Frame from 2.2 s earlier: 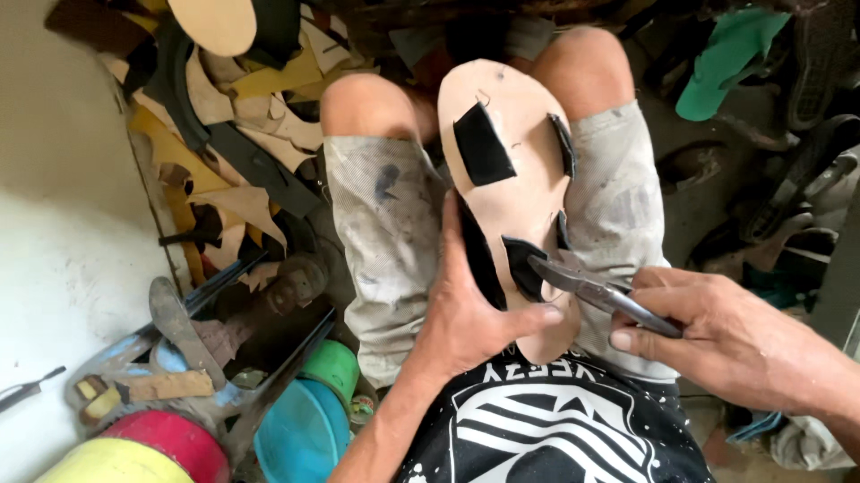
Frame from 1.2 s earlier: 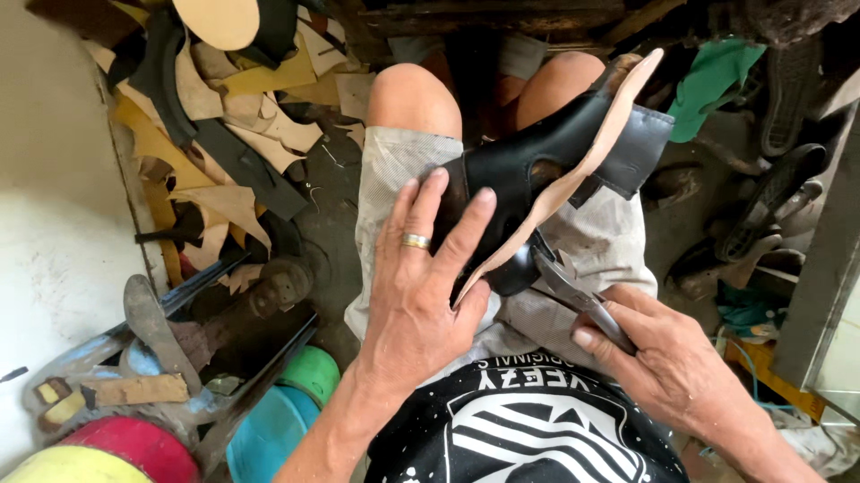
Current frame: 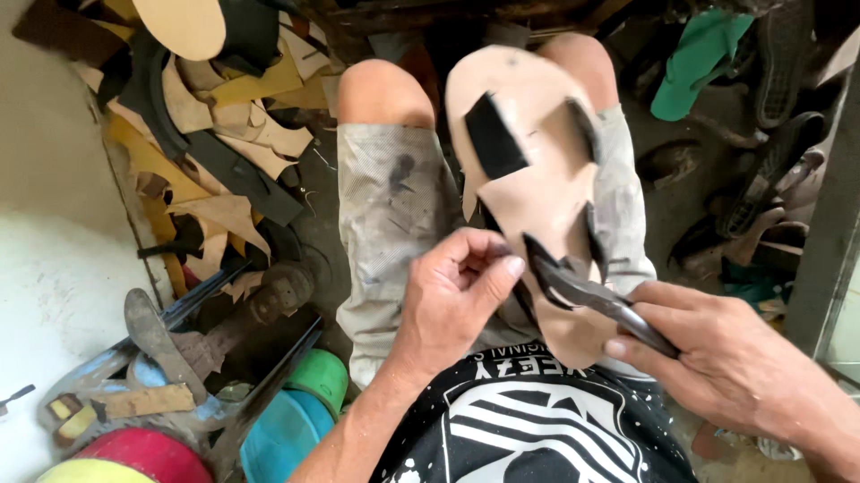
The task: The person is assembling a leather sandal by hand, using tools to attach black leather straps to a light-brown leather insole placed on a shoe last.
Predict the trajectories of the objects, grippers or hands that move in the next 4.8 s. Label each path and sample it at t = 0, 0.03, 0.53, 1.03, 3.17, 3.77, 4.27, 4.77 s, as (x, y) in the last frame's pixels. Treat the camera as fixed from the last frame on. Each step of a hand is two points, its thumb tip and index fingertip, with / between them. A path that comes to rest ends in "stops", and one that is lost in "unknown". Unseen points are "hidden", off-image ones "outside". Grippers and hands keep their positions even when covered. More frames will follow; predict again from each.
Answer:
leather sandal with black straps on a shoe last: (535, 201) (529, 210) (505, 231) (499, 233) (502, 217) stops
metal lasting pliers: (601, 303) (596, 304) (585, 317) (579, 316) hidden hidden hidden hidden
green utility knife: hidden hidden hidden hidden (692, 220) (691, 315) (677, 329) (673, 312)
left hand: (515, 266)/(510, 254) (512, 261)/(502, 262) (495, 272)/(480, 282) (485, 272)/(476, 279) (494, 287)/(518, 247) (482, 295)/(468, 259) (476, 260)/(473, 279) (473, 263)/(470, 283)
right hand: (612, 345)/(641, 354) (605, 346)/(635, 356) (589, 354)/(620, 368) (587, 358)/(638, 377) (731, 270)/(703, 189) (773, 360)/(749, 296) (755, 365)/(726, 309) (743, 333)/(710, 289)

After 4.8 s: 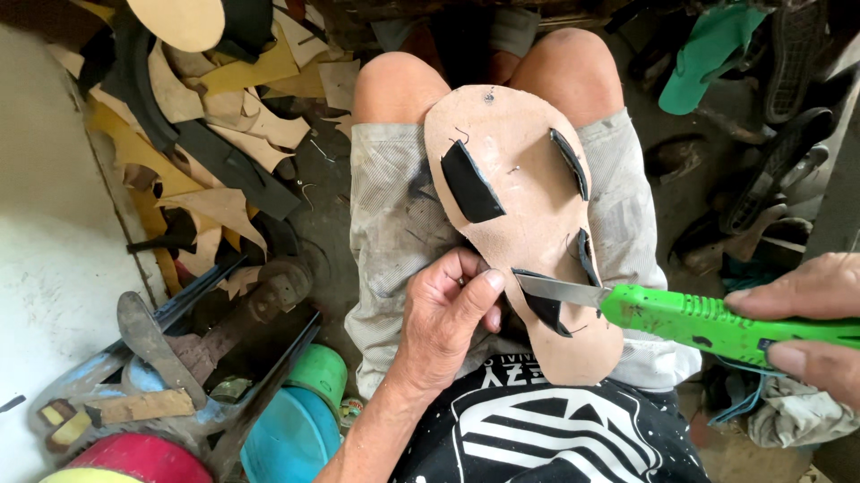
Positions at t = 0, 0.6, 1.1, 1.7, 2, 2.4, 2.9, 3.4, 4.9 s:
green utility knife: (699, 322) (696, 305) (699, 314) (701, 299) (695, 284) (696, 310) (690, 286) (702, 309) (703, 282)
right hand: (774, 347)/(740, 300) (758, 337)/(755, 282) (632, 356)/(670, 307) (628, 338)/(703, 271) (609, 324)/(667, 262) (623, 340)/(686, 286) (595, 319)/(650, 262) (620, 340)/(684, 299) (598, 326)/(646, 258)

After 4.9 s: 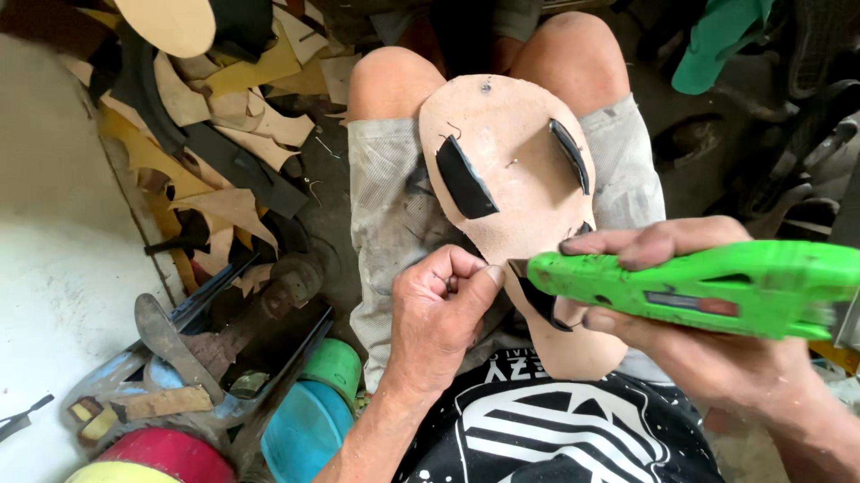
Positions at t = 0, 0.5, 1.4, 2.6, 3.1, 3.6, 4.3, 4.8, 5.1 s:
leather sandal with black straps on a shoe last: (520, 224) (521, 218) (512, 244) (508, 232) (515, 241) (509, 241) (521, 217) (530, 234) (547, 240)
metal lasting pliers: hidden hidden hidden hidden hidden outside (786, 108) (681, 233) (641, 280)
green utility knife: (692, 286) (803, 197) outside outside outside outside hidden hidden hidden
left hand: (497, 268)/(481, 297) (492, 267)/(489, 280) (497, 311)/(478, 324) (507, 293)/(490, 338) (525, 317)/(500, 333) (506, 296)/(436, 228) (525, 255)/(459, 164) (519, 280)/(464, 162) (515, 272)/(477, 169)
right hand: (591, 329)/(638, 259) (663, 277)/(715, 201) unknown

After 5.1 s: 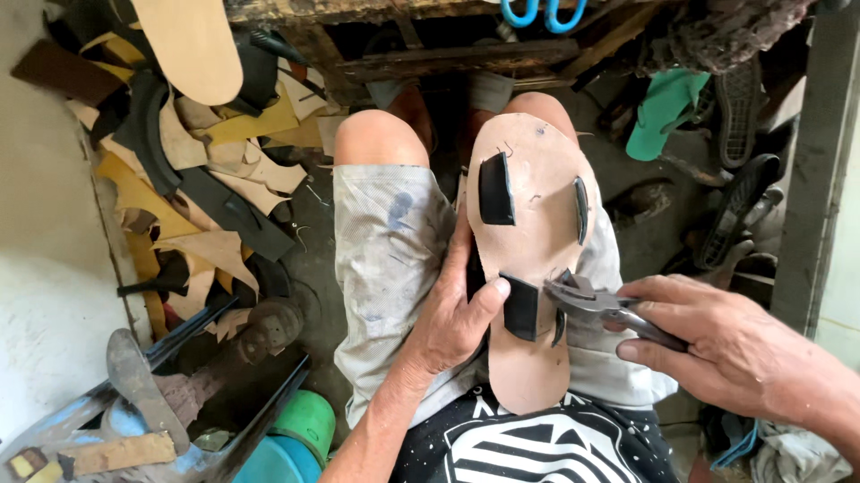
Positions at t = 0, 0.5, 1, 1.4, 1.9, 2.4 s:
leather sandal with black straps on a shoe last: (528, 258) (528, 260) (527, 258) (532, 255) (548, 253) (547, 253)
metal lasting pliers: (613, 310) (597, 308) (589, 315) (588, 326) (605, 333) (604, 324)
left hand: (502, 284)/(468, 199) (504, 285)/(466, 203) (531, 244)/(485, 176) (537, 254)/(488, 179) (528, 290)/(498, 215) (529, 282)/(491, 218)
right hand: (624, 350)/(628, 342) (616, 346)/(643, 340) (595, 354)/(644, 352) (607, 354)/(648, 351) (620, 353)/(664, 351) (613, 352)/(657, 351)

